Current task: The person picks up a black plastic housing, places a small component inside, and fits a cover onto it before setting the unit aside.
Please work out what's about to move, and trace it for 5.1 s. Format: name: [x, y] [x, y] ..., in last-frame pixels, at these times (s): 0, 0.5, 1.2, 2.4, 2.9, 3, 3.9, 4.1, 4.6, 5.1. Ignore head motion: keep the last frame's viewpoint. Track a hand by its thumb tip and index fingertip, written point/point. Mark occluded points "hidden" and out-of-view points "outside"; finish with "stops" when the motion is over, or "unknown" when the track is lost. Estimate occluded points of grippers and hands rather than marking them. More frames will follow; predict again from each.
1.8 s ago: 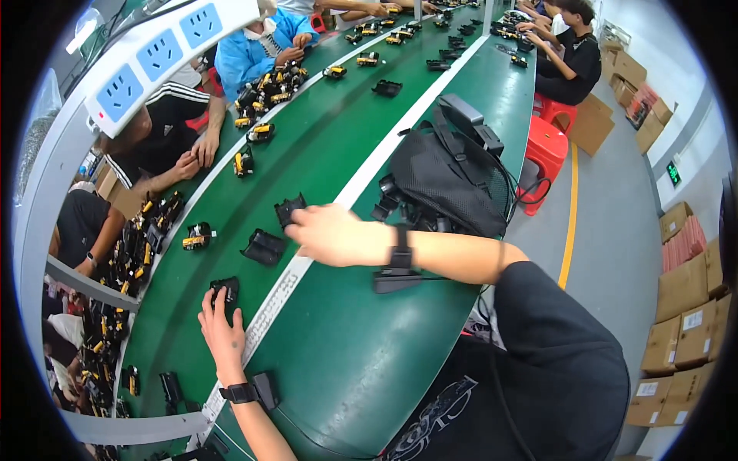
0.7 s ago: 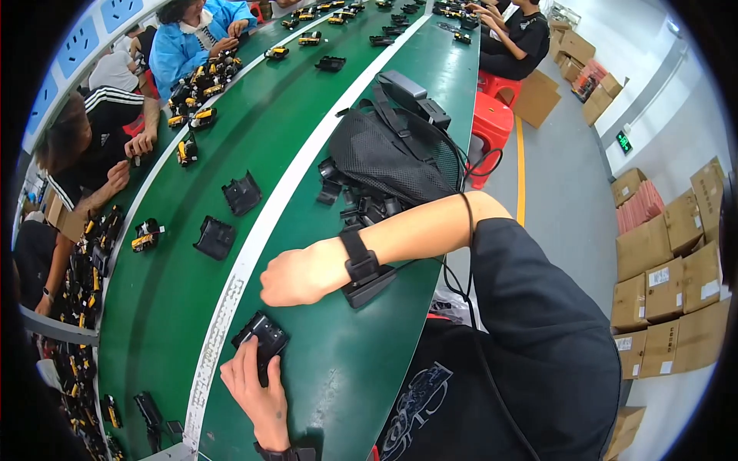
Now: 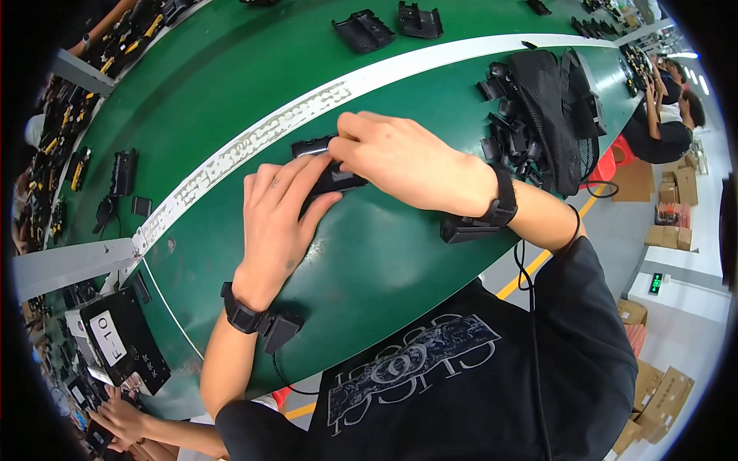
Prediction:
black plastic housing: [329, 165] [326, 162] [337, 155] [369, 42] stops
black plastic housing: [123, 173] [123, 173] [123, 173] [183, 147] [258, 201] [258, 201] [245, 214] [279, 184] [314, 177] [323, 170]
flat black cover: [141, 206] [141, 206] [141, 206] [141, 206] [141, 206] [150, 191] [168, 270] [171, 281] stops
small black curved piece: hidden hidden hidden hidden hidden hidden [430, 133] [446, 129] [424, 129] [335, 167]
left hand: [333, 197]/[327, 155] [331, 196]/[326, 160] [338, 186]/[331, 161] [145, 161]/[168, 154] [178, 180]/[169, 162] [168, 166]/[157, 145] [243, 242]/[231, 208] [287, 220]/[277, 183] [318, 209]/[301, 168] [329, 198]/[320, 166]
right hand: [349, 167]/[349, 158] [351, 157]/[350, 148] [346, 151]/[340, 142] [493, 123]/[502, 119] [475, 109]/[488, 108] [462, 109]/[474, 106] [427, 142]/[425, 127] [441, 144]/[436, 130] [435, 131]/[439, 119] [346, 168]/[344, 156]

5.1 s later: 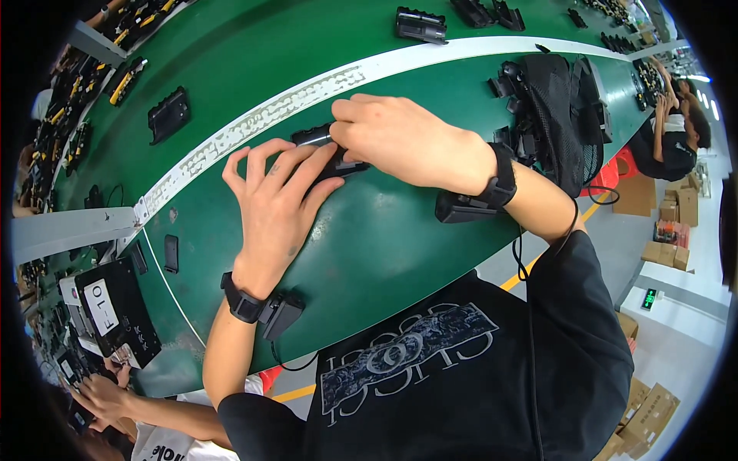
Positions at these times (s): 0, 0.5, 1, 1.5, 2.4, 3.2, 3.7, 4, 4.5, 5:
black plastic housing: [331, 152] [337, 152] [334, 150] [267, 39] [282, 26] stops
black plastic housing: [168, 114] [168, 114] [168, 114] [168, 114] [338, 146] [344, 149] [338, 141] [390, 16] stops
black plastic housing: hidden hidden hidden [105, 182] [105, 182] [105, 182] [105, 182] [105, 182] [163, 128] [341, 118]
small black curved piece: hidden hidden hidden hidden [427, 121] [361, 141] hidden hidden hidden hidden
small black curved piece: hidden hidden hidden hidden hidden hidden hidden hidden [459, 94] [399, 118]
left hand: [335, 180]/[328, 148] [336, 184]/[334, 150] [334, 192]/[334, 157] [253, 63]/[244, 49] [315, 191]/[313, 176] [350, 178]/[345, 140] [349, 169]/[349, 133] [163, 127]/[146, 103] [188, 132]/[160, 130] [298, 121]/[295, 110]
right hand: [353, 152]/[353, 140] [362, 144]/[358, 135] [358, 155]/[358, 147] [484, 77]/[495, 73] [429, 115]/[426, 108] [368, 137]/[369, 128] [368, 131]/[370, 118] [421, 51]/[423, 32] [472, 105]/[479, 93] [409, 121]/[408, 111]

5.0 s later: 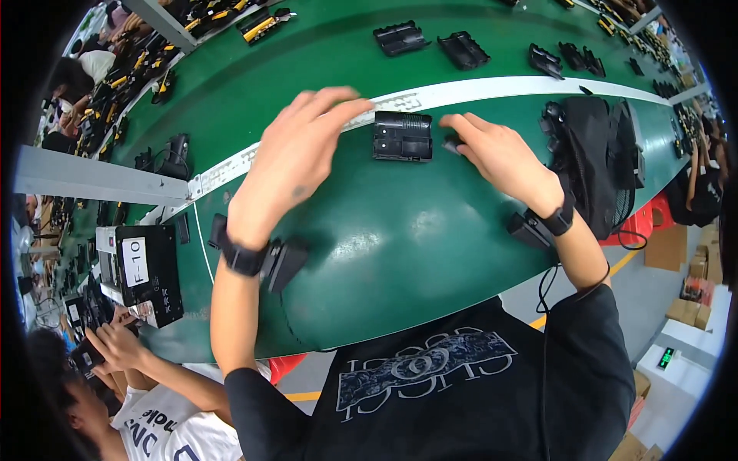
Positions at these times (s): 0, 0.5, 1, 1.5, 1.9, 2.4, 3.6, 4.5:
black plastic housing: [402, 136] [439, 144] [440, 148] [446, 145] [363, 81] [353, 45] stops
black unit with yellow battery: hidden hidden hidden hidden [198, 138] [211, 119] [283, 102] [172, 91]
small black curved piece: [452, 145] [475, 145] [450, 146] hidden hidden hidden hidden hidden
left hand: [365, 131]/[362, 122] [412, 171]/[396, 149] [435, 173]/[435, 136] [434, 170]/[440, 143] [354, 100]/[349, 75] [205, 132]/[198, 123] [266, 95]/[288, 95] [171, 96]/[157, 113]
right hand: [460, 150]/[460, 140] [487, 147]/[493, 140] [462, 146]/[466, 139] [453, 141]/[455, 133] [512, 115]/[516, 98] [547, 128]/[553, 123] [520, 133]/[524, 128] [514, 136]/[519, 131]

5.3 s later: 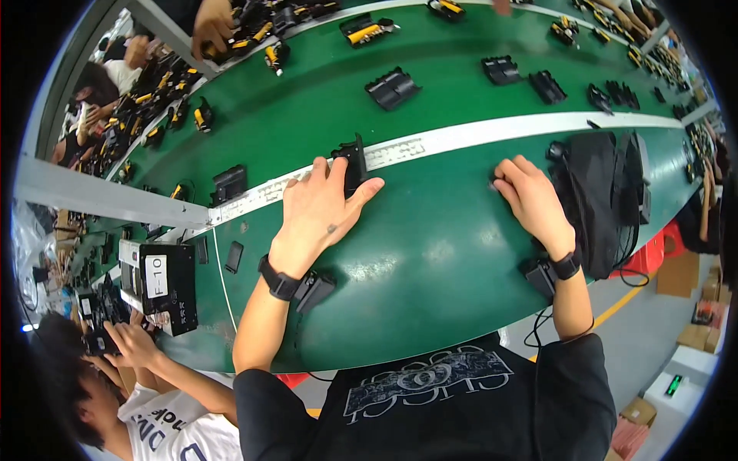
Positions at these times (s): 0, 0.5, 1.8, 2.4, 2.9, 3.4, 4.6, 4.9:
black plastic housing: [349, 165] [382, 174] [391, 186] [387, 188] [387, 187] [402, 213] [402, 224] [427, 139]
black plastic housing: [229, 184] [229, 184] [229, 184] [229, 184] [229, 184] [229, 184] [229, 184] [332, 160]
left hand: [358, 190]/[338, 165] [372, 201]/[379, 171] [368, 192]/[368, 176] [245, 107]/[236, 89] [374, 187]/[366, 177] [390, 218]/[393, 214] [384, 202]/[384, 190] [317, 171]/[314, 153]
right hand: [500, 182]/[505, 178] [502, 187]/[507, 184] [504, 185]/[507, 181] [503, 188]/[507, 183] [503, 187]/[507, 182] [427, 222]/[434, 212] [413, 201]/[416, 193] [443, 131]/[448, 122]

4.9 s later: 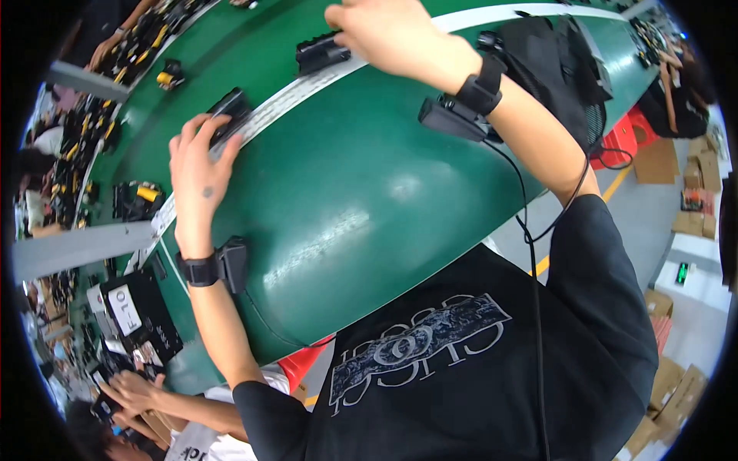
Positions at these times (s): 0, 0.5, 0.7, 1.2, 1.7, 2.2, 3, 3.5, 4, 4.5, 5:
black plastic housing: [323, 53] [355, 19] stops
black plastic housing: [228, 113] [280, 123] [293, 128] [315, 136] [333, 162] [326, 152] [343, 147] [339, 144] outside stops
black unit with yellow battery: [145, 198] [145, 198] [145, 198] [145, 198] [145, 198] [145, 198] [145, 198] [145, 198] [193, 143] [262, 109] [137, 107]
small black curved piece: hidden hidden [476, 109] [433, 109] [399, 142] [396, 129] [335, 146] hidden hidden hidden hidden
small black curved piece: hidden hidden hidden [401, 96] [401, 96] [401, 96] [401, 96] [401, 96] [401, 96] [387, 111] [383, 113]
left hand: [229, 137]/[222, 121] [242, 141]/[248, 135] [261, 141]/[257, 138] [295, 152]/[287, 146] [318, 165]/[314, 154] [314, 163]/[308, 157] [321, 158]/[317, 154] [307, 153]/[303, 137] [188, 167]/[185, 140] [236, 138]/[233, 124] [140, 111]/[135, 104]
right hand: [346, 46]/[350, 36] [493, 95]/[501, 85] [481, 107]/[488, 98] [441, 102]/[433, 93] [416, 134]/[401, 126] [400, 123]/[390, 115] [346, 148]/[344, 132] [337, 142]/[333, 128] [397, 64]/[402, 53] [392, 107]/[393, 99] [391, 108]/[391, 102]

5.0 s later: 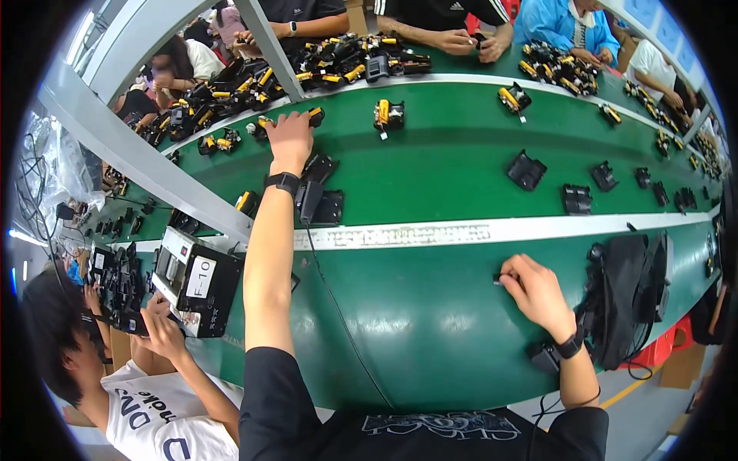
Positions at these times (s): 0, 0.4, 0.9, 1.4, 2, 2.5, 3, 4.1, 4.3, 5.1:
black plastic housing: [319, 169] [319, 169] [319, 169] [319, 169] [355, 160] [389, 186] [440, 221] [454, 285] [457, 287] [450, 291]
black unit with yellow battery: [302, 119] [330, 85] [309, 55] [312, 81] hidden hidden hidden hidden hidden hidden
small black curved piece: [498, 279] [500, 284] [497, 294] [489, 279] [536, 226] [528, 270] hidden [488, 306] [492, 295] [454, 281]
left hand: [305, 127]/[305, 118] [324, 95]/[323, 91] [312, 60]/[308, 58] [295, 104]/[285, 91] [347, 162]/[333, 153] [371, 180]/[364, 176] [419, 214]/[418, 208] [432, 280]/[435, 272] [433, 283]/[438, 275] [436, 287]/[440, 278]
right hand: [505, 279]/[509, 275] [506, 285]/[510, 281] [500, 298]/[507, 289] [495, 284]/[501, 280] [539, 228]/[542, 221] [532, 263]/[537, 256] [380, 348]/[378, 344] [493, 306]/[490, 299] [498, 292]/[497, 285] [464, 287]/[468, 279]

